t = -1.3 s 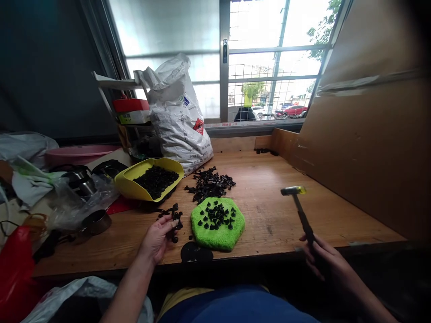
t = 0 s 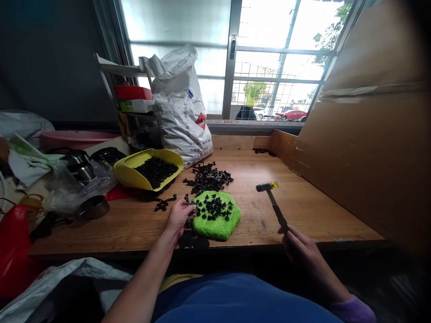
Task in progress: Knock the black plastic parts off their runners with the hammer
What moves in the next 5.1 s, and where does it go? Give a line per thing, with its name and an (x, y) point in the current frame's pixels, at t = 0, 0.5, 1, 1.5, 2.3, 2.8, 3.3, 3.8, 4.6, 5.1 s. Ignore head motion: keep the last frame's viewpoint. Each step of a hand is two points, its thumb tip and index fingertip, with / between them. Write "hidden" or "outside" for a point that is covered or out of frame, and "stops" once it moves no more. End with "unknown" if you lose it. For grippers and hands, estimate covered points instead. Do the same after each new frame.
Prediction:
small hammer with yellow tip: (278, 213) (226, 212) (223, 211) (219, 215) (244, 198) (234, 200) (232, 201) (227, 196) (221, 202) (247, 204)
black plastic runner with parts: (191, 211) (191, 208) (191, 207) (190, 205) (196, 204) (194, 204) (194, 204) (195, 204) (195, 202) (68, 303)
left hand: (197, 205)/(190, 205) (196, 205)/(189, 205) (196, 203)/(188, 204) (197, 204)/(188, 204) (199, 197)/(195, 200) (199, 198)/(196, 200) (198, 198)/(196, 200) (200, 198)/(196, 199) (203, 198)/(195, 200) (67, 312)/(70, 308)
right hand: (288, 230)/(281, 233) (242, 226)/(243, 233) (239, 221)/(241, 229) (236, 225)/(242, 235) (255, 215)/(248, 207) (244, 211)/(242, 215) (244, 212)/(245, 219) (238, 208)/(237, 213) (232, 210)/(236, 218) unknown

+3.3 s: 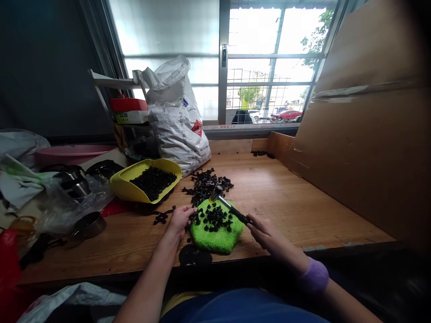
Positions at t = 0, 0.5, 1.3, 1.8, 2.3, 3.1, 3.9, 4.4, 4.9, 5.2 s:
small hammer with yellow tip: (234, 212) (228, 206) (222, 212) (249, 213) (275, 214) (273, 213) (277, 215) stops
black plastic runner with parts: (194, 216) (195, 216) (196, 213) outside hidden hidden hidden hidden hidden hidden
black plastic runner with parts: (162, 215) (162, 215) (162, 215) (162, 215) (162, 215) (158, 233) (170, 237) (187, 224) (200, 226) (201, 226)
left hand: (199, 209)/(196, 211) (200, 209)/(196, 211) (203, 209)/(195, 212) outside outside (158, 223)/(158, 227) (176, 233)/(171, 226) (188, 221)/(187, 218) (200, 221)/(198, 218) (202, 222)/(198, 218)
right hand: (247, 223)/(249, 230) (240, 219)/(240, 224) (234, 221)/(239, 229) unknown

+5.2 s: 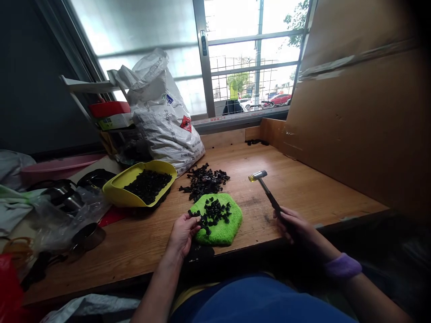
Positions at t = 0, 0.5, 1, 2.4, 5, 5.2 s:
small hammer with yellow tip: (273, 201) (255, 209) (236, 204) (240, 214) (271, 195) (271, 194)
right hand: (278, 212)/(274, 217) (270, 220)/(264, 225) (247, 220)/(249, 226) (253, 226)/(258, 234) (277, 208)/(275, 213) (277, 207)/(274, 213)

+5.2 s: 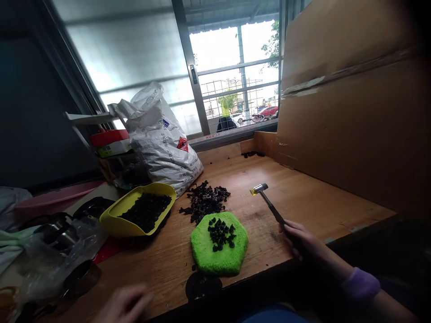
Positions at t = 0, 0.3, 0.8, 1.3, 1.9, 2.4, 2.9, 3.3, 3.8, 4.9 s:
small hammer with yellow tip: (274, 211) (274, 210) (275, 212) (275, 212) (275, 212) (277, 212) (277, 213) (276, 212) (276, 213) (235, 219)
black plastic runner with parts: hidden hidden hidden (193, 222) (190, 243) (200, 250) (201, 253) (202, 230) (206, 231) (205, 231)
pile of black plastic runners: (205, 200) (207, 200) (191, 210) (190, 206) stops
left hand: (151, 289)/(148, 292) (187, 214)/(194, 207) (174, 241)/(181, 236) (195, 219)/(194, 220) (185, 240)/(187, 238) (200, 246)/(195, 237) (206, 259)/(198, 263) (204, 222)/(200, 220) (208, 221)/(203, 222) (207, 223)/(201, 223)
right hand: (282, 225)/(281, 231) (283, 224)/(281, 231) (285, 225)/(281, 230) (284, 224)/(282, 230) (284, 225)/(281, 231) (285, 226)/(281, 231) (285, 226)/(281, 231) (285, 224)/(282, 231) (285, 225)/(283, 231) (247, 225)/(251, 231)

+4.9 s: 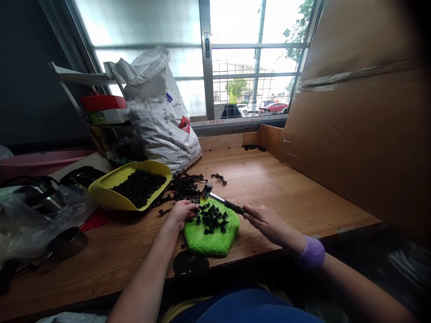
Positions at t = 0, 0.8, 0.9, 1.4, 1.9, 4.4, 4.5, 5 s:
small hammer with yellow tip: (230, 205) (232, 195) (223, 208) (239, 200) (241, 202) (271, 202) (271, 202) (276, 201)
left hand: (200, 206)/(195, 205) (201, 204)/(192, 204) (201, 205)/(191, 204) (197, 203)/(193, 202) (200, 202)/(197, 205) (176, 210)/(176, 212) (193, 188)/(194, 187) (219, 181)/(221, 184)
right hand: (242, 212)/(245, 219) (241, 208)/(239, 214) (239, 214)/(242, 222) (251, 210)/(249, 217) (253, 212)/(250, 221) (277, 214)/(274, 221) (278, 214)/(274, 220) (283, 214)/(278, 219)

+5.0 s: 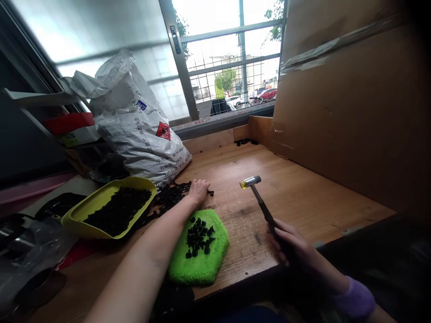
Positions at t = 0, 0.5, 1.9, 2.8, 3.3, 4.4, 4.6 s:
small hammer with yellow tip: (265, 211) (265, 215) (263, 215) (263, 217) (235, 249) (222, 249) (227, 252)
black plastic runner with parts: (207, 191) (160, 196) (168, 259) (178, 258) stops
left hand: (207, 189)/(209, 191) (169, 199)/(163, 195) (167, 257)/(163, 252) (174, 252)/(169, 252) stops
right hand: (274, 228)/(269, 233) (273, 231)/(268, 233) (268, 232)/(266, 234) (268, 232)/(265, 232) (254, 271)/(252, 275) (241, 271)/(241, 274) (245, 273)/(247, 277)

